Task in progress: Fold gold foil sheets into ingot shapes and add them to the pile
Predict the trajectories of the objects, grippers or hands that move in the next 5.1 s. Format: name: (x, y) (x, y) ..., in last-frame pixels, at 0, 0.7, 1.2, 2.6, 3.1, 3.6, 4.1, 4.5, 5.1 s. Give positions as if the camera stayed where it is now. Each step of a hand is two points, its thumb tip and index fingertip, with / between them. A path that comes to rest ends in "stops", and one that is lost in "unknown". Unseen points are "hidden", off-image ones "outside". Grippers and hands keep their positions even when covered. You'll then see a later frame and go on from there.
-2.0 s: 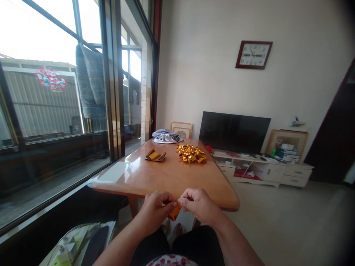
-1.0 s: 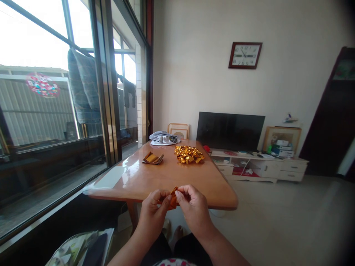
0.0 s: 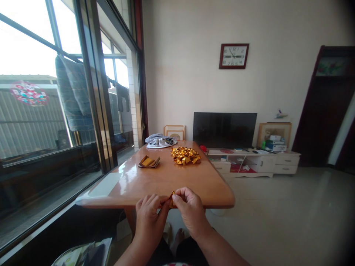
gold foil ingot: (171, 200) (173, 202) (173, 210) (176, 214) (177, 209) (177, 205) (178, 197) (177, 197) (175, 200)
left hand: (169, 203)/(170, 203) (173, 204)/(173, 204) (174, 204)/(173, 208) (176, 208)/(176, 212) (175, 206)/(176, 214) (172, 211)/(177, 204) (169, 194)/(173, 199) (168, 197)/(170, 202) (168, 200)/(169, 204)
right hand: (174, 196)/(175, 198) (176, 195)/(177, 198) (181, 193)/(180, 198) (179, 197)/(179, 204) (182, 194)/(181, 200) (185, 190)/(186, 197) (188, 187)/(185, 190) (187, 190)/(184, 188) (185, 196)/(184, 195)

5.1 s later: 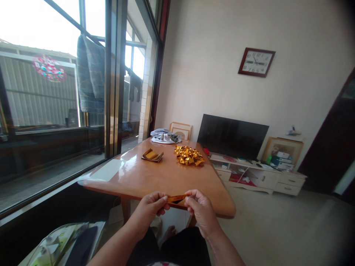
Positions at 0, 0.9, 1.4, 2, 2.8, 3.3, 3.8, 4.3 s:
left hand: (170, 198)/(170, 202) (168, 199)/(168, 198) (168, 198)/(167, 203) (169, 201)/(169, 200) (168, 200)/(167, 192) (168, 201)/(169, 194) stops
right hand: (187, 197)/(186, 196) (181, 201)/(184, 200) (182, 207)/(182, 203) (183, 204)/(182, 202) (181, 203)/(179, 195) (181, 202)/(178, 195) (180, 202)/(178, 195) (180, 202)/(180, 199)

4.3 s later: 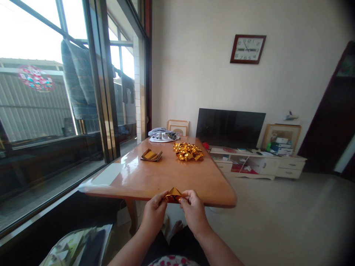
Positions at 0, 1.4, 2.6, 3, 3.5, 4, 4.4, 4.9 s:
gold foil ingot: (174, 196) (174, 196) (174, 199) (170, 201) (162, 204) stops
left hand: (168, 200)/(170, 192) (168, 198)/(170, 194) (169, 196)/(171, 195) (164, 191)/(168, 200) (157, 189)/(163, 199) (159, 190)/(165, 199) stops
right hand: (181, 197)/(181, 195) (183, 196)/(181, 195) (184, 197)/(182, 203) (180, 199)/(179, 207) (172, 214)/(169, 207) (171, 213)/(167, 210) (170, 213)/(167, 213) (170, 213)/(167, 216)

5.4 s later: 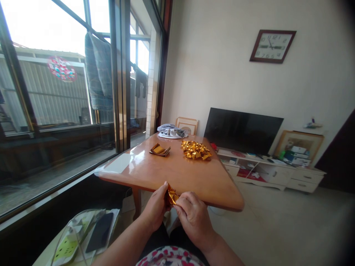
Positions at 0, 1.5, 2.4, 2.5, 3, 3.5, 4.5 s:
gold foil ingot: (172, 197) (175, 203) (178, 196) (178, 196) (178, 196) (177, 197) (179, 175)
left hand: (167, 183)/(174, 190) (178, 197)/(180, 195) (184, 198)/(183, 197) (184, 198)/(183, 197) (184, 197)/(183, 198) (184, 199)/(183, 197) (165, 167)/(175, 169)
right hand: (178, 205)/(176, 208) (186, 197)/(184, 198) (186, 199)/(183, 199) (187, 199)/(184, 199) (186, 199)/(182, 201) (186, 199)/(183, 204) (189, 178)/(190, 183)

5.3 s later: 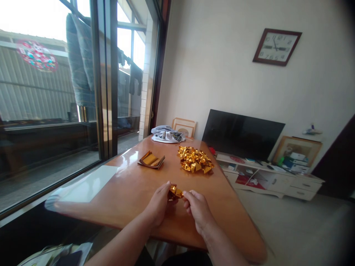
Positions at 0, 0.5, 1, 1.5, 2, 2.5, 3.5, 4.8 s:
left hand: (171, 182)/(176, 186) (172, 179)/(176, 184) (174, 179)/(179, 186) (174, 179)/(178, 186) (174, 180)/(178, 187) (172, 178)/(177, 184) (169, 175)/(179, 180) (153, 154)/(152, 153)
right hand: (185, 191)/(185, 200) (184, 199)/(182, 185) (184, 197)/(182, 195) (184, 197)/(182, 196) (184, 196)/(183, 197) (184, 198)/(182, 193) (186, 196)/(182, 198) (191, 150)/(191, 152)

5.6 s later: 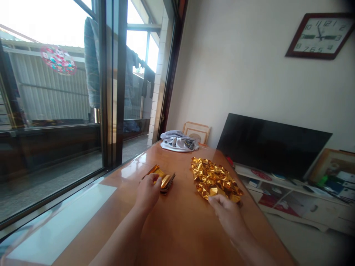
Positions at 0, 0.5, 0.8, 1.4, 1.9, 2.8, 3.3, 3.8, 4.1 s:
gold foil sheet with white back: (160, 176) (160, 176) (160, 176) (162, 175) (161, 175) (162, 173) (186, 184) (202, 217) (202, 222)
left hand: (161, 179)/(161, 178) (166, 184)/(166, 185) (169, 184)/(167, 186) (165, 183)/(163, 186) (164, 183)/(163, 185) (165, 180)/(163, 183) (178, 186)/(175, 188) (188, 194)/(185, 197) (185, 198)/(184, 196)
right hand: (211, 197)/(212, 208) (200, 225)/(203, 236) (198, 232)/(197, 238) (196, 233)/(196, 239) (198, 234)/(198, 241) (198, 235)/(198, 243) (205, 220)/(202, 211) (209, 214)/(207, 198) (208, 217)/(204, 201)

